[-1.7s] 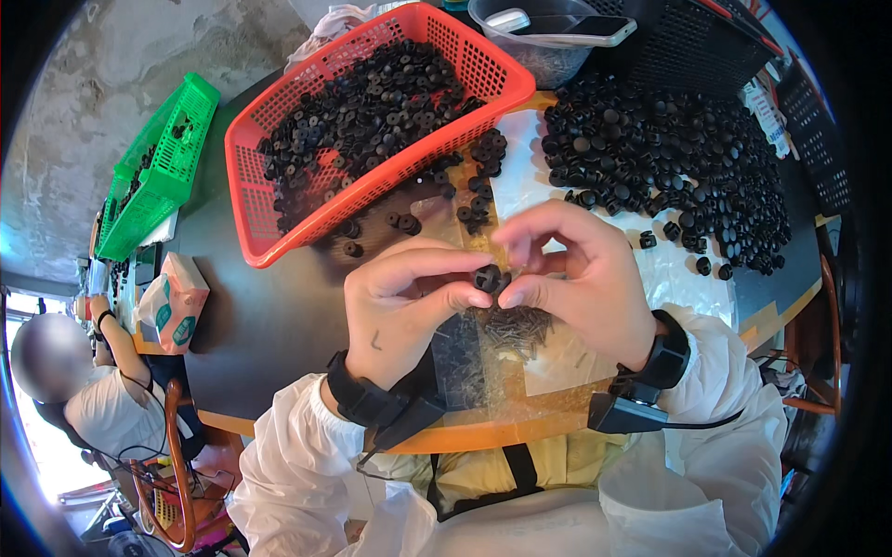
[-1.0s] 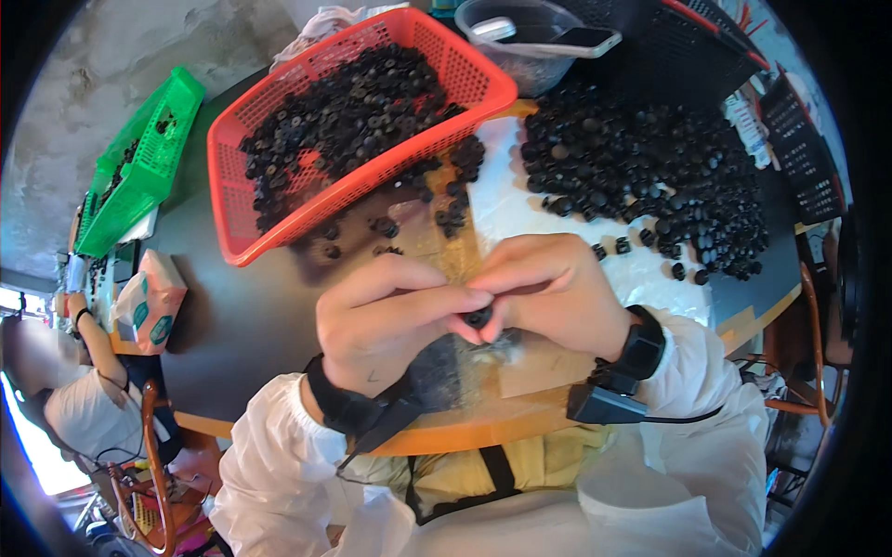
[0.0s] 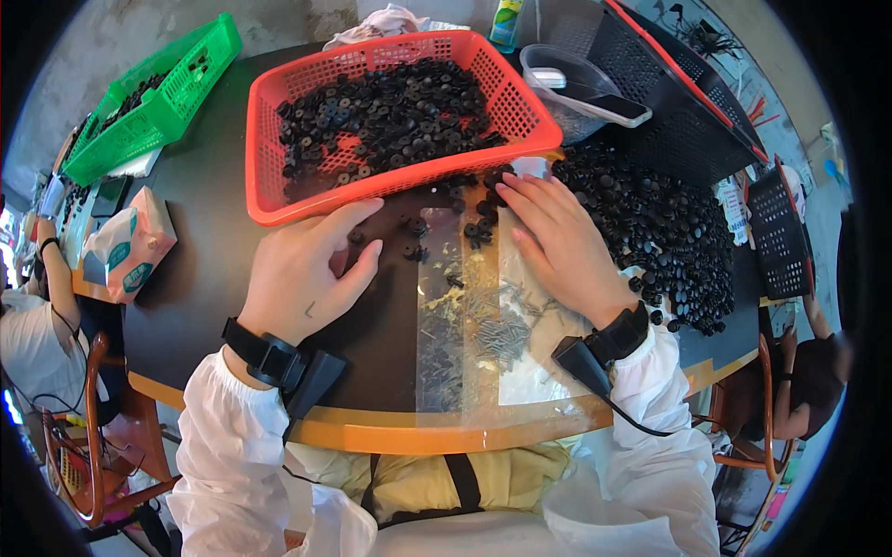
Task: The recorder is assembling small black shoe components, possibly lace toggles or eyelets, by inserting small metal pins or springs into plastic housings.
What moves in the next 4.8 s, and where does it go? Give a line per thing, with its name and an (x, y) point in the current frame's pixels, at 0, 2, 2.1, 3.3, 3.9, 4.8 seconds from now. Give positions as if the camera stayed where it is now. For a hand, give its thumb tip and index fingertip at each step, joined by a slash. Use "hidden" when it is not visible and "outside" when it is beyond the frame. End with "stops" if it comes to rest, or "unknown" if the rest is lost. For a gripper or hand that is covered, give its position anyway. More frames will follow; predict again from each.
black round plastic cap: hidden (436, 275) (438, 276) (480, 306) (502, 281) (494, 299)
left hand: (370, 250)/(375, 207) (427, 291)/(436, 264) (428, 292)/(436, 264) (463, 318)/(450, 228) (399, 247)/(415, 225) (462, 315)/(467, 276)
right hand: (526, 228)/(514, 190) (508, 298)/(507, 284) (506, 299)/(506, 284) (487, 320)/(484, 294) (501, 293)/(496, 259) (491, 319)/(500, 285)

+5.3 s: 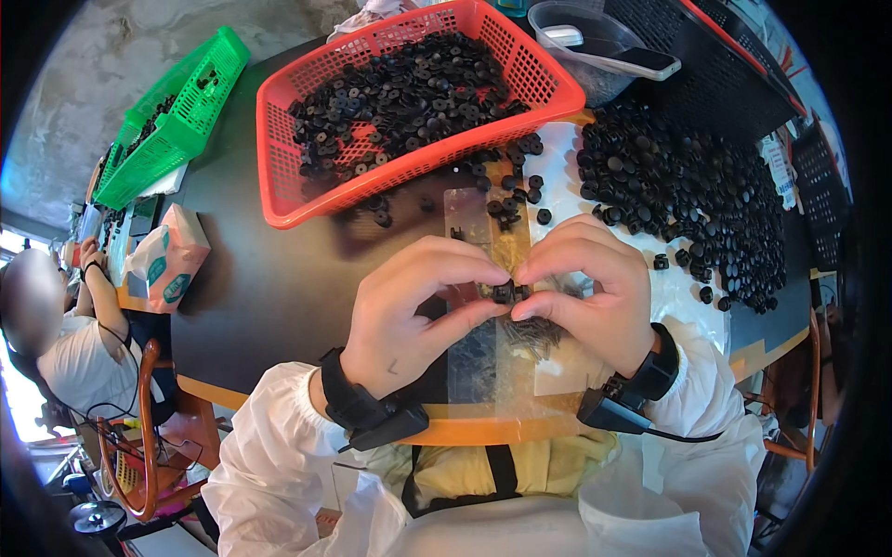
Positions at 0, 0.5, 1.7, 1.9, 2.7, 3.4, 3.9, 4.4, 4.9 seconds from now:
black round plastic cap: (521, 292) (518, 289) (516, 301) (520, 322) hidden hidden hidden hidden hidden
black plastic toggle housing: (502, 292) (500, 292) (501, 298) (507, 318) hidden hidden hidden hidden hidden
left hand: (490, 307)/(494, 275) (486, 307)/(492, 277) (491, 320)/(501, 280) (492, 339)/(510, 299) (479, 300)/(490, 265) (375, 218)/(380, 206) (376, 226)/(373, 209) (477, 312)/(489, 271) (482, 313)/(473, 238)
right hand: (518, 312)/(527, 275) (515, 310)/(528, 271) (513, 312)/(503, 269) (523, 332)/(500, 303) (634, 156)/(635, 129) (602, 391)/(598, 382) (562, 353)/(545, 345) (519, 296)/(511, 279) (512, 299)/(501, 283)

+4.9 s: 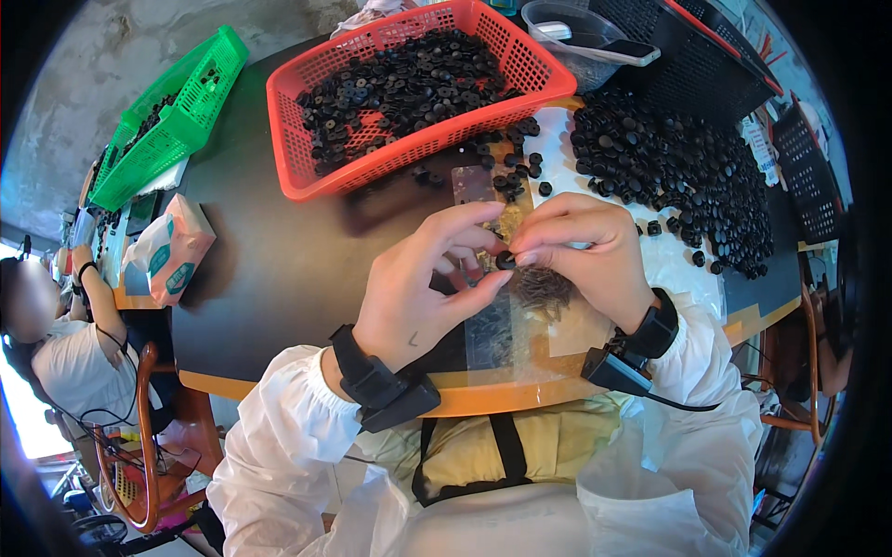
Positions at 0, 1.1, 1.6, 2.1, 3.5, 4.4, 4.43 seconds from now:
black round plastic cap: (506, 260) (533, 220) (533, 232) (535, 222) (512, 258) (505, 268) (507, 267)
left hand: (496, 279)/(486, 205) (406, 194)/(415, 159) (406, 197)/(406, 176) (387, 208)/(376, 196) (480, 277)/(470, 243) (492, 290)/(481, 248) (492, 290)/(481, 248)
right hand: (523, 263)/(513, 247) (542, 239)/(531, 213) (542, 249)/(538, 222) (543, 236)/(538, 216) (518, 281)/(511, 251) (510, 285)/(507, 256) (510, 284)/(508, 256)

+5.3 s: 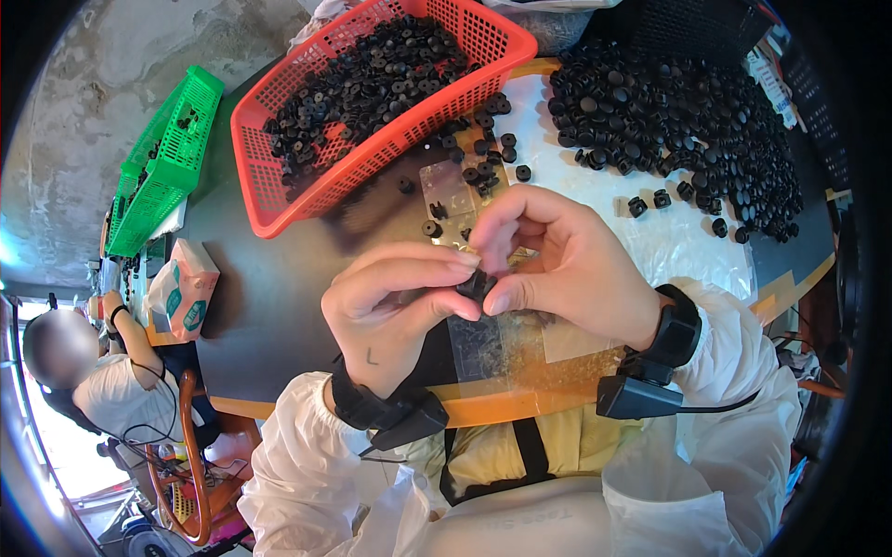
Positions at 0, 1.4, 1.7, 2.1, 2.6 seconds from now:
black round plastic cap: (484, 287) (494, 317) hidden hidden hidden
black plastic toggle housing: (470, 284) (481, 317) (499, 321) hidden hidden
left hand: (472, 301)/(458, 269) (479, 317)/(476, 301) (490, 317)/(495, 304) (481, 325)/(482, 319) (416, 274)/(405, 257)
right hand: (484, 303)/(473, 249) (497, 332)/(474, 275) (502, 335)/(481, 284) (488, 338)/(470, 290) (634, 126)/(628, 110)

